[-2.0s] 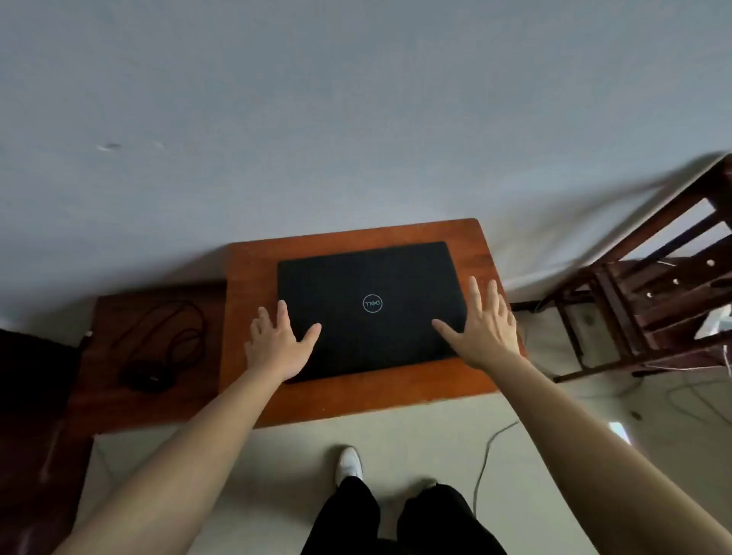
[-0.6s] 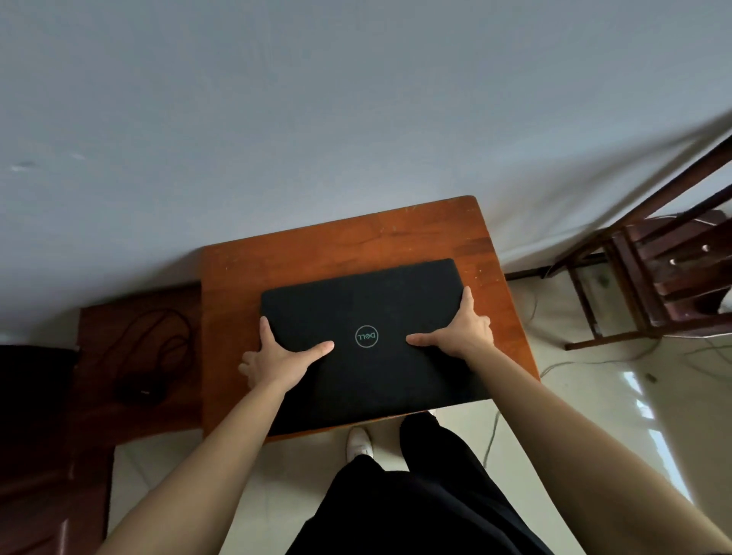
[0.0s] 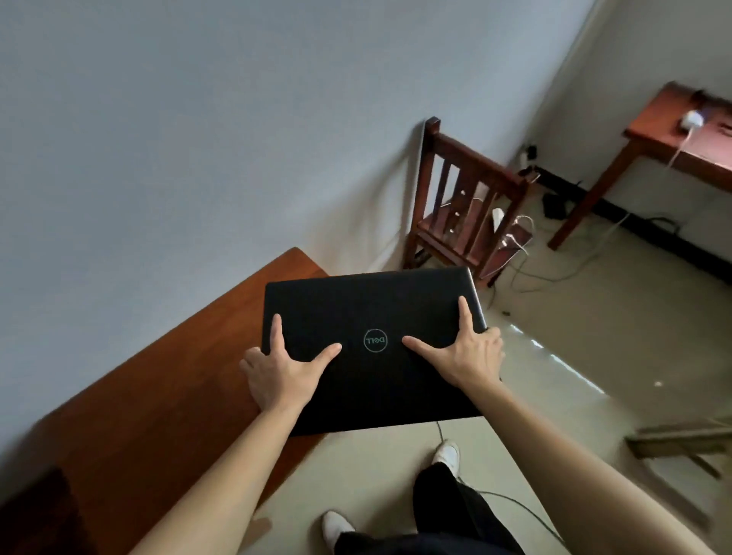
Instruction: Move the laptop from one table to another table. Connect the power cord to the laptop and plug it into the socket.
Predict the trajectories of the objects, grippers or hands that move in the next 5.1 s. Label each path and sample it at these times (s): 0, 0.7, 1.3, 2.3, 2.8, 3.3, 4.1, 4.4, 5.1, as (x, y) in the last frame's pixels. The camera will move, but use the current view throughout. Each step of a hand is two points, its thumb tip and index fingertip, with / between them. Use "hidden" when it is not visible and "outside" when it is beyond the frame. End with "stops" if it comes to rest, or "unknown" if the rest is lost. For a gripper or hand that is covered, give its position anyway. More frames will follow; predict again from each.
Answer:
black Dell laptop: (375, 349) (720, 298) outside outside outside outside outside outside outside
left hand: (336, 342)/(273, 317) (688, 275)/(617, 223) outside outside outside outside outside outside outside
right hand: (407, 332)/(465, 297) outside outside outside outside outside outside outside outside

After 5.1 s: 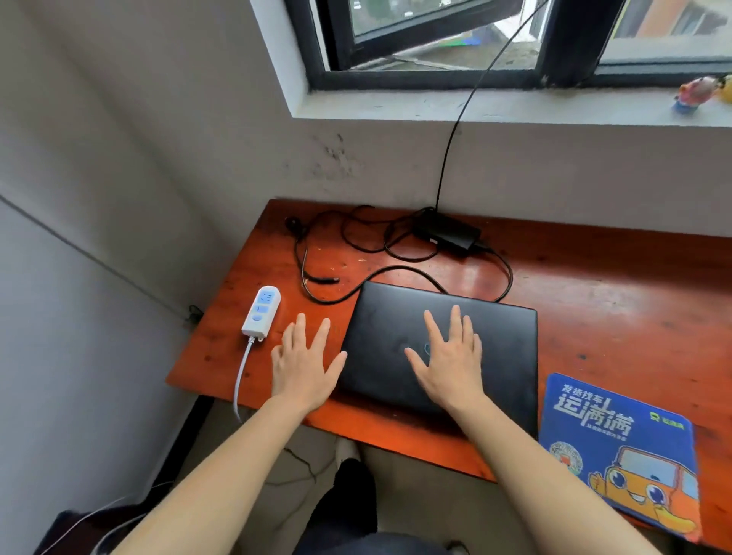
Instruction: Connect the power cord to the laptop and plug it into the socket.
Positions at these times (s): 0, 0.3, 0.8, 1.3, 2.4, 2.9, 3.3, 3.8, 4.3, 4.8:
left hand: (341, 350)/(322, 318) (307, 310)/(291, 285) (299, 270)/(298, 249) (312, 288)/(309, 273) (334, 294)/(341, 289) (334, 295)/(340, 292) (340, 296)/(344, 292) stops
right hand: (409, 346)/(430, 310) (360, 320)/(377, 287) (333, 303)/(353, 278) (343, 297)/(349, 297) (383, 293)/(401, 283) stops

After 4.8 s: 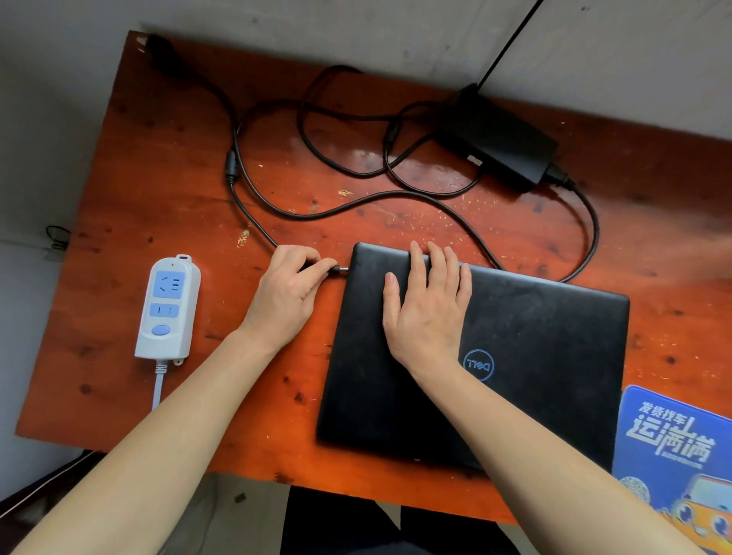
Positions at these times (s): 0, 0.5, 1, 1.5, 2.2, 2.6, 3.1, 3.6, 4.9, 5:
black power cord with adapter: (492, 138) (476, 168) (389, 196) (393, 195) (397, 196) (399, 197) (452, 146) (432, 135) (486, 146) (495, 148)
white and blue power strip: (168, 309) (168, 309) (168, 309) (168, 309) (168, 309) (168, 309) (168, 309) (168, 309) (176, 307) (178, 326)
left hand: (319, 272)/(327, 257) (319, 267)/(328, 258) (314, 272)/(324, 266) (319, 267)/(329, 261) (328, 261)/(338, 253) (331, 264)/(333, 257) (323, 268)/(326, 247) (180, 195)/(145, 164) (211, 291)/(152, 269) (224, 322)/(139, 302)
right hand: (397, 274)/(422, 245) (399, 274)/(425, 244) (398, 274)/(422, 247) (398, 274)/(422, 248) (398, 276)/(423, 248) (399, 277)/(422, 249) (396, 278)/(420, 250) (268, 222)/(273, 198) (339, 305)/(325, 297) (370, 336)/(361, 332)

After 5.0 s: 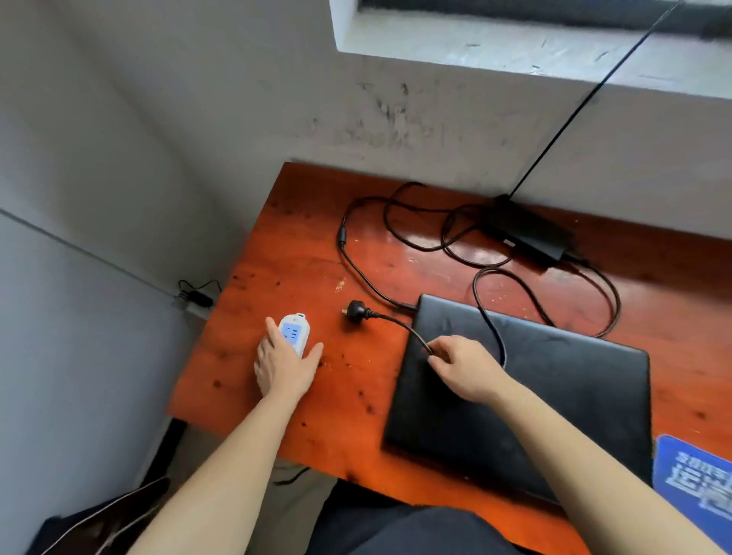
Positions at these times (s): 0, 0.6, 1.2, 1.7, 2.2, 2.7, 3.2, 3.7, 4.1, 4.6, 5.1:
black power cord with adapter: (520, 230) (514, 231) (500, 231) (509, 233) (510, 238) (512, 243) (518, 244) (525, 246) (527, 245) (523, 243) (520, 242)
white and blue power strip: (292, 341) (296, 351) (292, 346) (321, 319) (323, 316) (323, 313) (324, 303) (329, 288) (328, 279) (305, 297) (305, 296)
left hand: (322, 342)/(267, 322) (307, 366)/(274, 342) (299, 365)/(272, 342) (326, 345)/(296, 306) (334, 344)/(300, 299) (324, 358)/(295, 332) (326, 351)/(300, 326) (323, 334)/(299, 308) (324, 319)/(303, 297) (278, 256)/(329, 257) (266, 251)/(322, 250)
right hand: (432, 357)/(424, 356) (360, 346)/(359, 310) (345, 346)/(350, 325) (360, 315)/(351, 340) (362, 315)/(353, 345) (346, 310)/(354, 347) (351, 293)/(364, 330) (357, 280)/(372, 315) (353, 281)/(370, 318) (344, 279)/(355, 316) (338, 269)/(361, 301)

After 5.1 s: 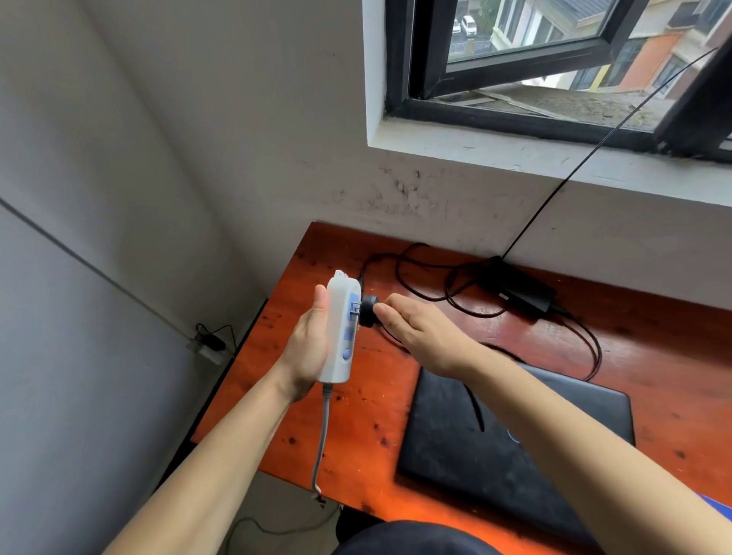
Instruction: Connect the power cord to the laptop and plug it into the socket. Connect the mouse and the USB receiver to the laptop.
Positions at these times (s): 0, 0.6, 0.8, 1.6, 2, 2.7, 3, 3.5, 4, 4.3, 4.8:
white and blue power strip: (341, 328) (355, 323) (362, 323) (316, 322) (315, 328) (308, 314) (308, 314) hidden hidden hidden hidden
left hand: (325, 289)/(362, 290) (356, 282)/(371, 279) (399, 336)/(381, 280) (333, 323)/(306, 301) (325, 331)/(306, 306) (318, 289)/(296, 266) (226, 352)/(174, 314) unknown
right hand: (377, 304)/(394, 329) (386, 307)/(397, 332) (391, 306)/(389, 319) (444, 318)/(445, 324) (435, 293)/(442, 296) (434, 280)/(449, 257) (340, 294)/(345, 251) unknown

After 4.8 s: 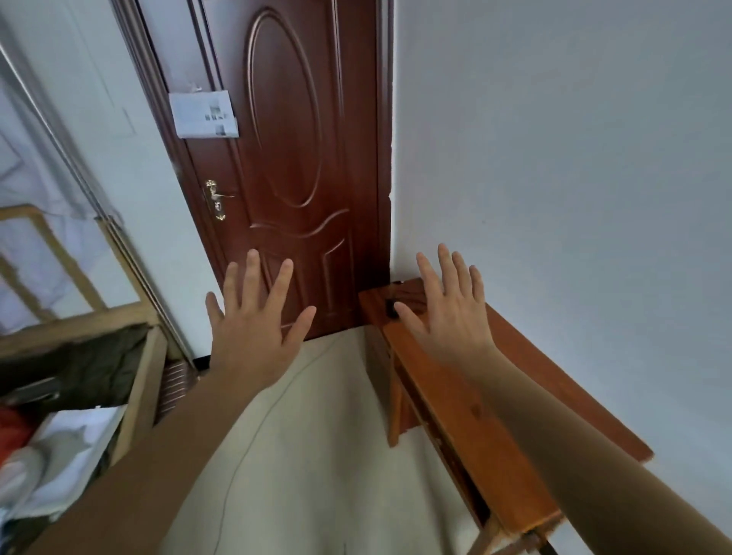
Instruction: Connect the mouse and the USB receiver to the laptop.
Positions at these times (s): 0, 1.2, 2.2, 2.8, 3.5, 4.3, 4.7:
black wired mouse: (393, 308) (393, 308) (393, 308) (392, 307) (413, 261) (355, 365) outside
left hand: (307, 307)/(285, 265) (365, 221)/(365, 204) (381, 266)/(388, 266) (398, 283)/(398, 282) (413, 234)/(416, 233) (395, 276)/(405, 275) outside
right hand: (399, 299)/(422, 257) (405, 217)/(423, 201) (389, 283)/(410, 283) (386, 305)/(404, 301) (406, 264)/(427, 259) (344, 350)/(349, 354) outside

